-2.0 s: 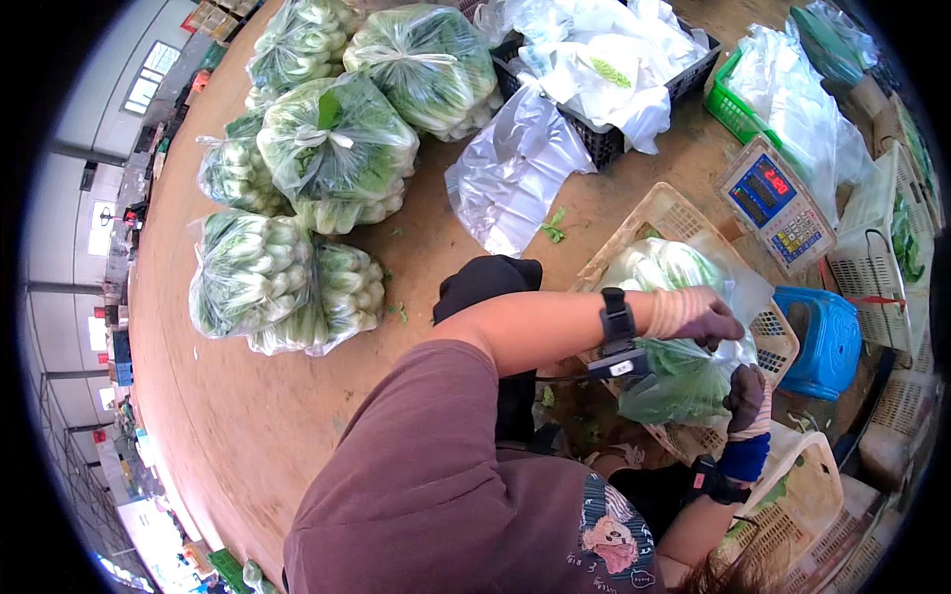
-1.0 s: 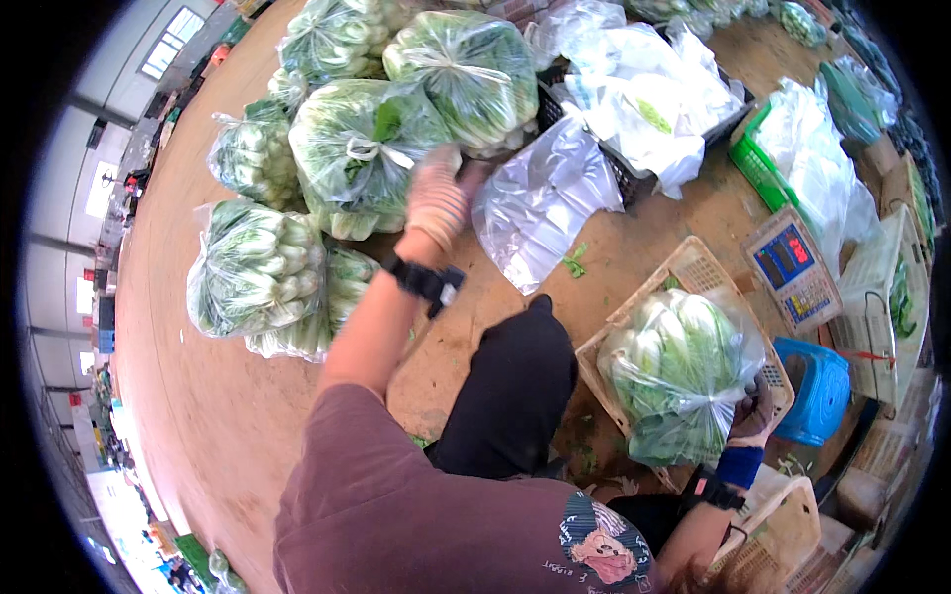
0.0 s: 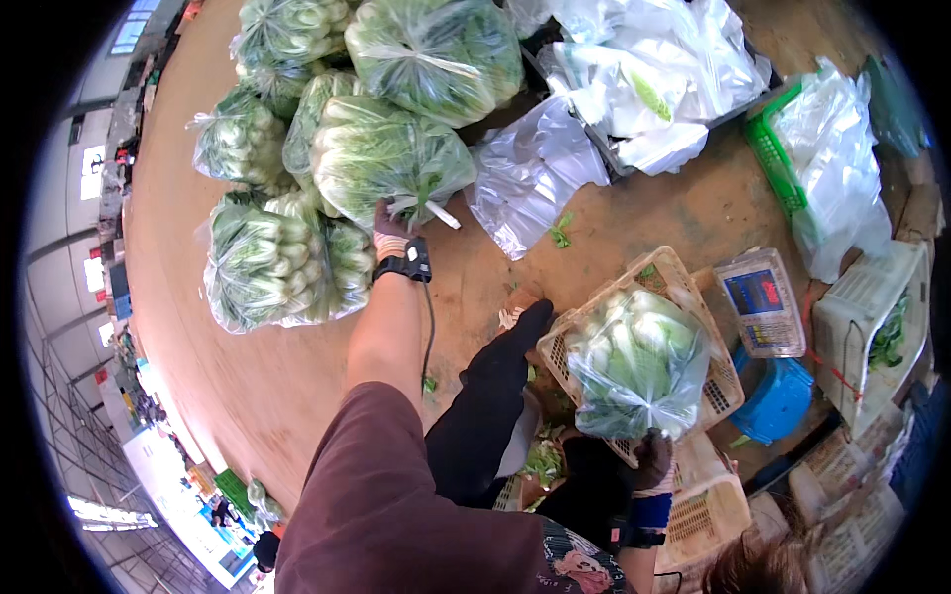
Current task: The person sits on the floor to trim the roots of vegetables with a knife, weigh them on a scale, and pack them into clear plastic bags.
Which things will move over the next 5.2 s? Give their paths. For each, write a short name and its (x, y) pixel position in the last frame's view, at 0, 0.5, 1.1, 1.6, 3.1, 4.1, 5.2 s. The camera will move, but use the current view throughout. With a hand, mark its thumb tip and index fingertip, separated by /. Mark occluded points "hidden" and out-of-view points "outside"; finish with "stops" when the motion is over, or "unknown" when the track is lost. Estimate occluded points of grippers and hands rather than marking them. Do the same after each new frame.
tied clear bag of bok choy: (636, 365) (640, 372) (628, 458) (405, 271) (225, 79) stops
tied clear bag of bok choy: (389, 163) (363, 156) (236, 230) (210, 116) (297, 139) stops
left hand: (380, 190)/(392, 187) (376, 178)/(387, 183) (214, 196)/(220, 206) (206, 162)/(212, 164) (211, 170)/(218, 172) (383, 344)/(381, 342) (527, 313)/(517, 316)
right hand: (664, 427)/(659, 424) (696, 435)/(693, 445) (734, 513)/(718, 537) (603, 521)/(603, 539) (255, 66)/(275, 64) (481, 521)/(481, 513) (590, 538)/(601, 534)

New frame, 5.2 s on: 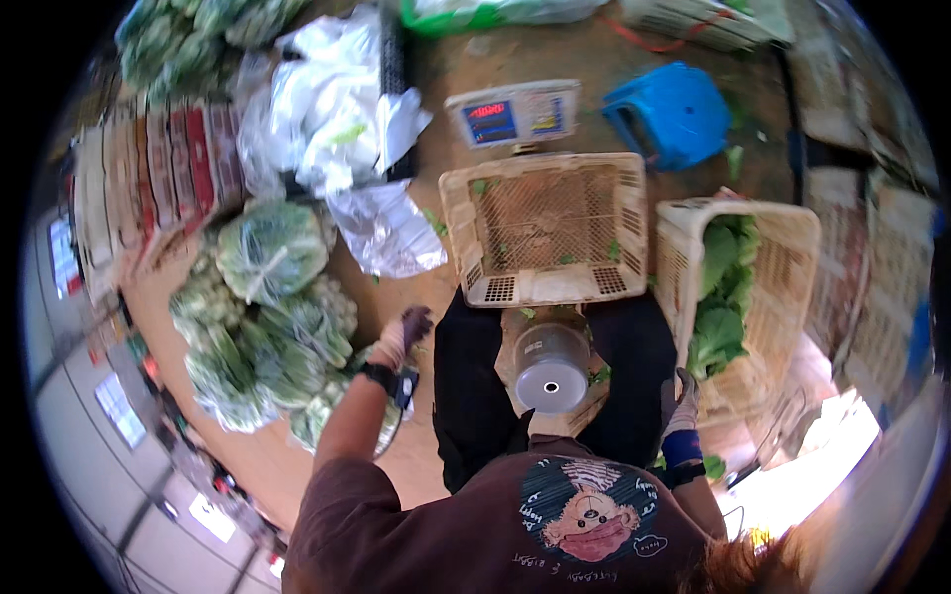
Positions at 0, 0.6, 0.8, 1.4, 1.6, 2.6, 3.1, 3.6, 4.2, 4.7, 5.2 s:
clear plastic bag: (386, 230) (386, 230) (384, 231) (388, 221) (392, 217) (375, 241) (376, 240) (370, 249) (360, 270) (391, 211) (378, 217)
stack of flat plastic bags: (385, 226) (385, 226) (385, 226) (385, 226) (385, 226) (372, 237) (373, 235) (366, 248) (343, 298) (368, 243) (354, 263)
left hand: (423, 312)/(429, 316) (377, 247)/(342, 250) (370, 263)/(371, 263) (382, 270)/(392, 279) (385, 263)/(395, 267) (370, 293)/(371, 289) (370, 290)/(372, 285) (362, 300)/(368, 289) (378, 287)/(377, 269) (443, 227)/(433, 224) (410, 245)/(411, 235)
right hand: (660, 387)/(672, 373) (671, 362)/(693, 353) (666, 356)/(686, 349) (605, 245)/(610, 228) (636, 248)/(644, 236) (578, 103)/(584, 91) (573, 98)/(583, 90) (576, 149)/(599, 132) (422, 264)/(415, 250) (415, 251)/(414, 238) (414, 210)/(414, 219)

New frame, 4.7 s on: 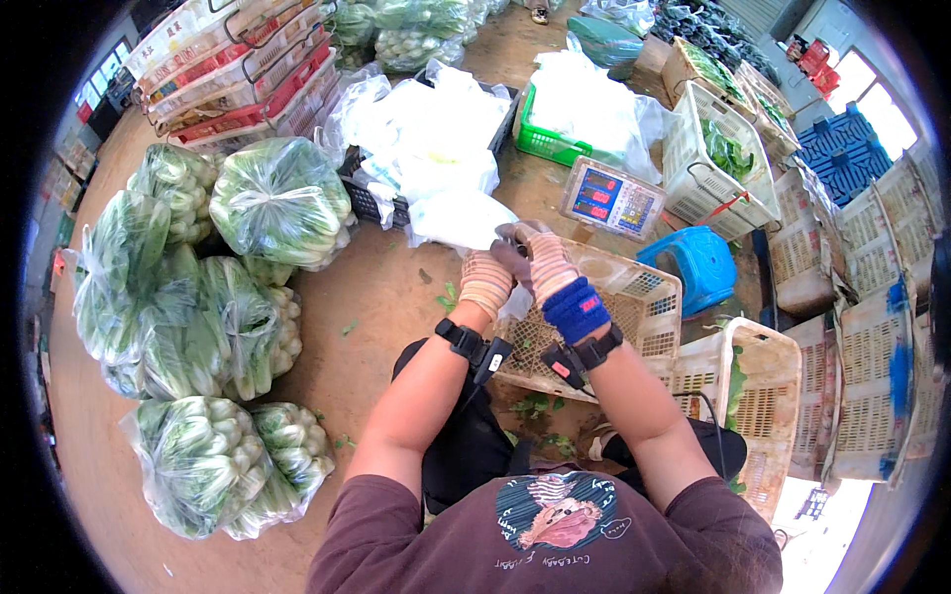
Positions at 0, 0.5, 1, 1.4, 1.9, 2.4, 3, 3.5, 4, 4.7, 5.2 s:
clear plastic bag: (464, 223) (456, 213) (510, 224) (503, 269) (556, 306) (652, 373) (625, 288) (665, 368) (633, 307) (649, 339) (647, 350)
stack of flat plastic bags: (446, 217) (433, 214) (438, 254) (472, 226) (461, 242) stops
left hand: (518, 258)/(501, 256) (504, 234)/(509, 227) (379, 214)/(386, 219) (428, 186)/(476, 178) (404, 104)/(416, 102) (604, 362)/(648, 250) (632, 375)/(617, 347) (589, 335)/(606, 324) (570, 290)/(577, 271) (648, 377)/(643, 367) (555, 351)/(566, 343)
right hand: (504, 245)/(507, 233) (524, 206)/(515, 218) (617, 199)/(604, 193) (546, 279)/(537, 280) (701, 388)/(680, 362) (721, 334)/(687, 289) (635, 420)/(641, 381) (740, 377)/(714, 344) (674, 336)/(664, 337) (661, 345)/(642, 337) (737, 339)/(737, 336)

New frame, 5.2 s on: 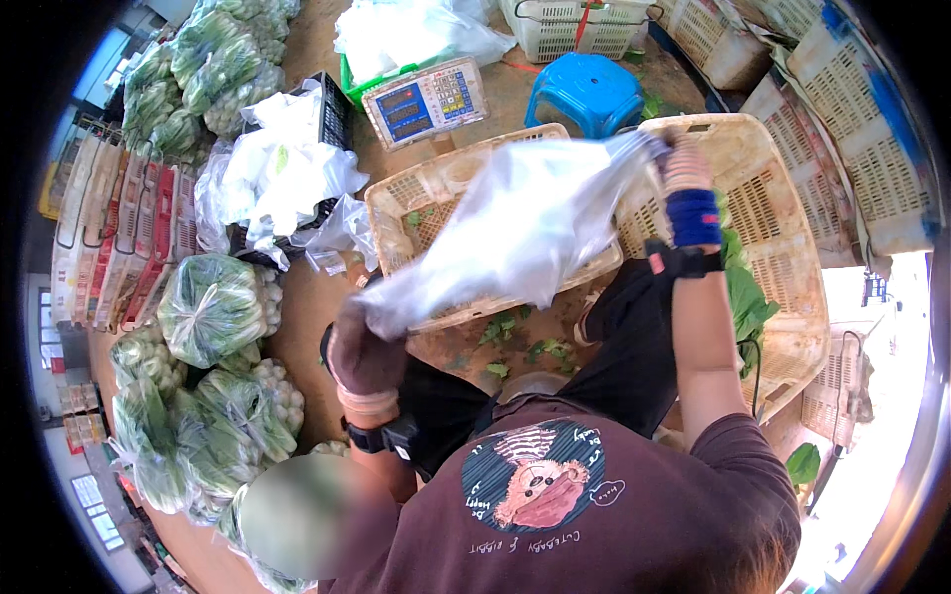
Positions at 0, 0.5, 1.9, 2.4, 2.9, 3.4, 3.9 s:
clear plastic bag: (513, 230) (505, 254) (489, 257) (467, 185) (531, 293) (502, 230) (525, 226)
left hand: (356, 310)/(372, 292) (328, 274)/(332, 258) (326, 273)/(340, 248) (289, 228)/(291, 208) (385, 315)/(396, 300) (376, 241)/(381, 238) (426, 246)/(431, 238)
right hand: (664, 148)/(662, 145) (697, 244)/(680, 215) (612, 190)/(607, 193) (596, 170)/(598, 171) (612, 180)/(605, 185) (592, 165)/(600, 142) (468, 236)/(470, 229)

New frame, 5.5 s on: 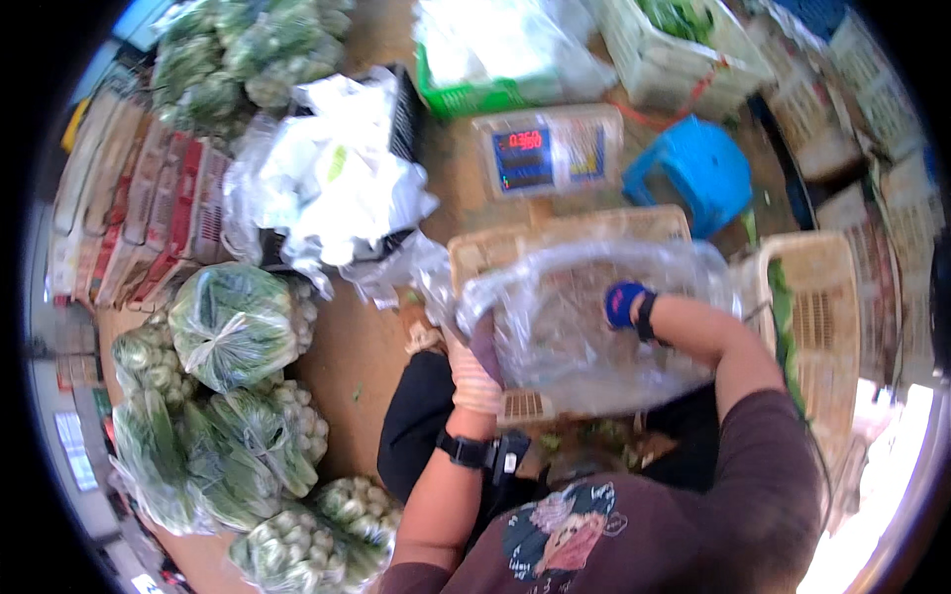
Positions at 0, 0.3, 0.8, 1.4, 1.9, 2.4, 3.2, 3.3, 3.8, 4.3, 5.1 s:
clear plastic bag: (587, 319) (587, 312) (569, 303) (569, 288) stops
large bok choy head: hidden hidden hidden (784, 428) (784, 428) (781, 406) (818, 342) (811, 329) (789, 313) (823, 449) (781, 525)
bok choy head: hidden hidden hidden (778, 336) (778, 336) (778, 336) (778, 336) (778, 336) (790, 329) (870, 421) (838, 488)
left hand: (488, 307)/(472, 294) (512, 311)/(463, 294) (476, 331)/(444, 304) outside (806, 386)/(800, 383) (781, 387)/(775, 385) (817, 368)/(825, 325) (814, 349)/(812, 306) (801, 328)/(794, 289) (798, 467)/(835, 435) (735, 558)/(800, 446)
right hand: (585, 319)/(586, 318) (519, 335)/(519, 331) (668, 348)/(660, 321) (753, 448)/(775, 424) (796, 450)/(790, 441) (766, 423)/(786, 420) (816, 374)/(800, 366) (789, 371)/(781, 365) (785, 366)/(774, 365) (843, 438)/(870, 416) (761, 561)/(825, 528)

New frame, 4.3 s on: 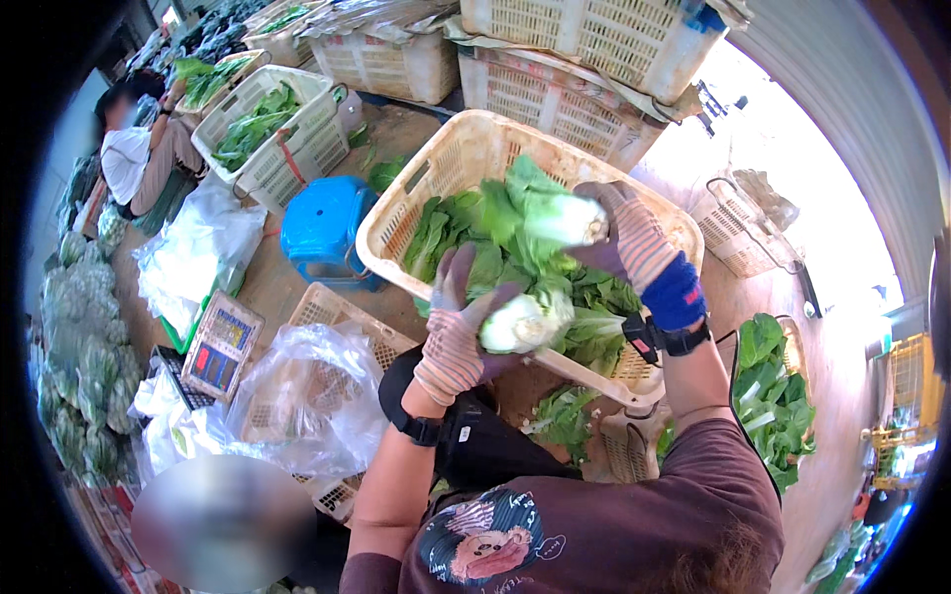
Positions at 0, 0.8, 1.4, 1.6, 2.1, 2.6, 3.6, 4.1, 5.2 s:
clear plastic bag: (309, 401) (309, 401) (309, 401) (309, 401) (309, 401) (312, 404) (301, 431) (296, 396) (296, 396)
large bok choy head: (523, 309) (411, 477) (305, 519) (297, 506) (283, 322) (306, 391) (320, 429) (320, 429) hidden
bok choy head: (547, 215) (358, 427) (238, 479) (237, 469) (238, 300) (278, 370) (294, 401) stops
small bok choy head: hidden hidden hidden hidden hidden hidden hidden (446, 275) (439, 241)
left hand: (527, 348)/(513, 286) (451, 519)/(371, 395) (350, 555)/(223, 467) (330, 540)/(213, 462) (257, 437)/(231, 473) (287, 482)/(277, 473) (281, 496)/(264, 490) (244, 458)/(208, 473) (405, 232)/(398, 225)
right hand: (575, 252)/(583, 195) (468, 510)/(364, 475) (356, 527)/(264, 500) (342, 509)/(270, 478) (308, 279)/(281, 261) (321, 404)/(284, 397) (337, 393)/(322, 375) (451, 347)/(440, 326) (441, 262)/(435, 229)

